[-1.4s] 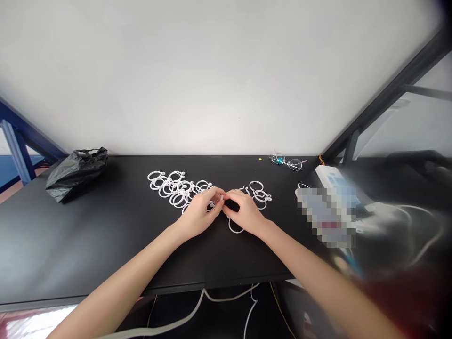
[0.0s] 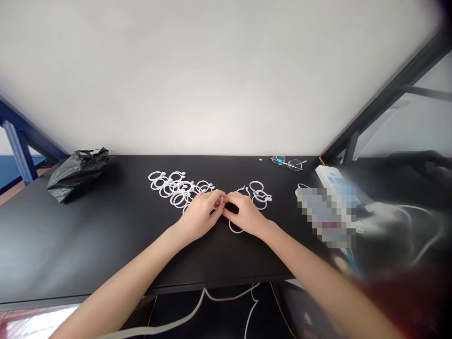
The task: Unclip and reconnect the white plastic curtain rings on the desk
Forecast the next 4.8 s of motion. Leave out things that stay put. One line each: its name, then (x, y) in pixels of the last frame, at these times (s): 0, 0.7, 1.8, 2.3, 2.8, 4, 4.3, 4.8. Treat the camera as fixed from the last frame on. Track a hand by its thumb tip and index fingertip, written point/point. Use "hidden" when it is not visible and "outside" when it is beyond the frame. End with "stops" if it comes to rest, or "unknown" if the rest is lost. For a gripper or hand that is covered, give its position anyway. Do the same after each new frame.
left hand: (222, 204)/(227, 203) (225, 200)/(229, 197) (230, 206)/(228, 191) (229, 204)/(229, 196) (230, 205)/(230, 200) (229, 206)/(232, 203) (229, 205)/(230, 200) (230, 206)/(229, 188)
right hand: (225, 208)/(221, 210) (225, 204)/(221, 202) (223, 203)/(221, 197) (223, 204)/(220, 202) (224, 207)/(224, 209) (224, 207)/(226, 210) (223, 204)/(225, 205) (225, 201)/(221, 198)

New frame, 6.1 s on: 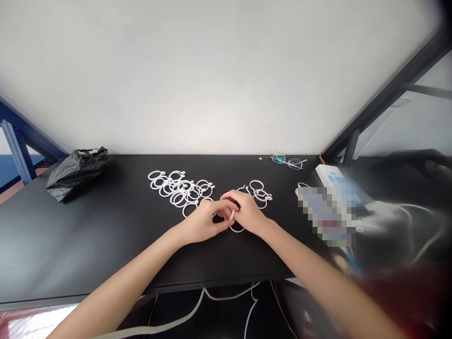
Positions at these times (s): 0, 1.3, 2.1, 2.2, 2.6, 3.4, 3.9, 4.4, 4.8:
white plastic curtain ring: (232, 215) (226, 213) (225, 204) (225, 203) (226, 202) (225, 204) (224, 208) stops
left hand: (233, 221)/(240, 214) (233, 215)/(234, 216) (227, 205)/(216, 217) (228, 204)/(215, 215) (230, 200)/(216, 206) (228, 203)/(226, 205) (227, 207)/(229, 210) (227, 209)/(230, 211) (225, 211)/(229, 214)
right hand: (230, 208)/(222, 204) (229, 210)/(222, 206) (223, 204)/(220, 205) (223, 203)/(220, 204) (224, 200)/(223, 203) (225, 202)/(225, 205) (225, 205)/(230, 210) stops

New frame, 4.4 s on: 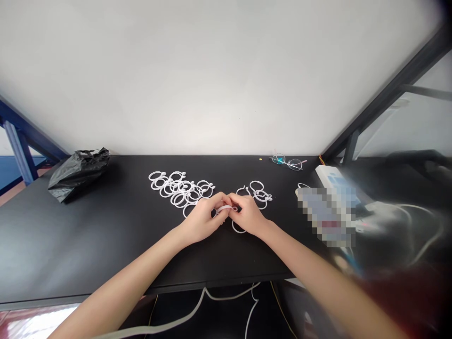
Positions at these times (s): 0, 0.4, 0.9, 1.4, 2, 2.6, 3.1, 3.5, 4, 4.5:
left hand: (227, 209)/(230, 212) (226, 211)/(229, 214) (223, 213)/(229, 215) (227, 215)/(231, 220) (228, 208)/(228, 212) (226, 202)/(213, 214) (227, 202)/(215, 214) (226, 203)/(218, 216) (225, 206)/(221, 216) (227, 203)/(221, 215)
right hand: (226, 207)/(230, 212) (226, 208)/(233, 212) (230, 211)/(232, 213) (231, 211)/(221, 209) (230, 203)/(226, 204) (226, 199)/(226, 203) (228, 198)/(226, 202) (226, 199)/(223, 201) (226, 204)/(218, 207) (226, 200)/(219, 201)

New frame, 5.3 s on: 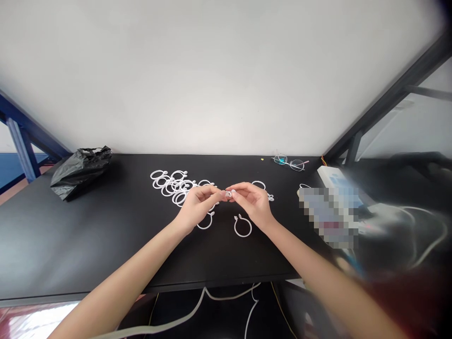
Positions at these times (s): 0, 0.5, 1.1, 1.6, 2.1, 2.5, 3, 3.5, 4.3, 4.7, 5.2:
white plastic curtain ring: (157, 174) (157, 174) (157, 174) (157, 174) (157, 174) (157, 174) (157, 174) (157, 174) (167, 168) (182, 172) (170, 172)
left hand: (226, 192)/(227, 198) (229, 198)/(229, 189) (234, 202)/(235, 195) (235, 201)/(237, 195) (206, 187)/(203, 177) (194, 184)/(190, 180) (194, 186)/(191, 179) (203, 190)/(202, 180) (175, 164)/(169, 168) (188, 169)/(183, 171) (180, 173)/(173, 171)
right hand: (232, 195)/(229, 191) (235, 190)/(229, 189) (239, 186)/(232, 193) (239, 187)/(235, 196) (222, 217)/(234, 214) (218, 222)/(228, 225) (223, 209)/(224, 213) (225, 206)/(226, 209) (229, 198)/(230, 204) (229, 198)/(230, 205) (252, 186)/(244, 184)

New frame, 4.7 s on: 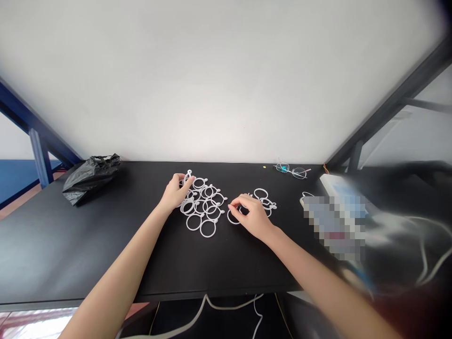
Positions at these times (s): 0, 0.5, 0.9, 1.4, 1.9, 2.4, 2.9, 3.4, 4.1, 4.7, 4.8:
white plastic curtain ring: (235, 216) (235, 216) (235, 216) (233, 217) (233, 206) (231, 205) (230, 207) hidden hidden hidden hidden
white plastic curtain ring: (186, 179) (175, 179) (178, 187) stops
white plastic curtain ring: (246, 199) (246, 199) (246, 199) hidden hidden hidden hidden (246, 202) (235, 195) (220, 207) (218, 206)
left hand: (193, 177)/(187, 178) (185, 180)/(178, 178) (187, 186)/(181, 184) (205, 186)/(207, 189) (233, 207)/(234, 203) (234, 214)/(230, 199) (234, 215)/(227, 205) (218, 202)/(218, 193) (227, 201)/(229, 196) (235, 206)/(230, 205) (234, 204)/(228, 207)
right hand: (232, 205)/(233, 212) (255, 193)/(247, 191) (241, 201)/(242, 201) (238, 211)/(237, 212) (237, 200)/(236, 202) (239, 198)/(236, 195) (236, 199)/(235, 205) (240, 202)/(238, 200) (238, 200)/(234, 203) (230, 212)/(224, 208) (231, 213)/(223, 208)

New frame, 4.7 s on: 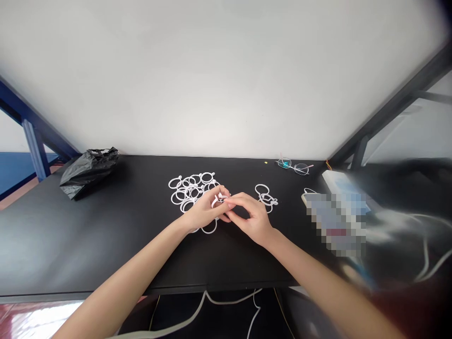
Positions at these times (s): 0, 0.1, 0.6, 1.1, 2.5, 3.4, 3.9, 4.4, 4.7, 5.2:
white plastic curtain ring: (262, 189) (262, 189) (262, 189) (262, 189) (262, 189) (253, 192) (243, 190) (237, 197) (235, 200) (234, 203)
left hand: (236, 202)/(230, 200) (234, 200)/(228, 203) (230, 208)/(226, 215) (226, 206)/(221, 214) (226, 207)/(221, 214) (222, 199)/(214, 203) (224, 200)/(223, 198) (234, 206)/(238, 208) (236, 206)/(231, 206) (236, 206)/(234, 207)
right hand: (230, 208)/(224, 203) (231, 208)/(223, 203) (228, 208)/(228, 211) (228, 206)/(229, 212) (233, 203)/(238, 213) (252, 194)/(243, 192) (241, 193)/(241, 193) (242, 196)/(245, 188) (238, 202)/(240, 193) (234, 202)/(235, 197)

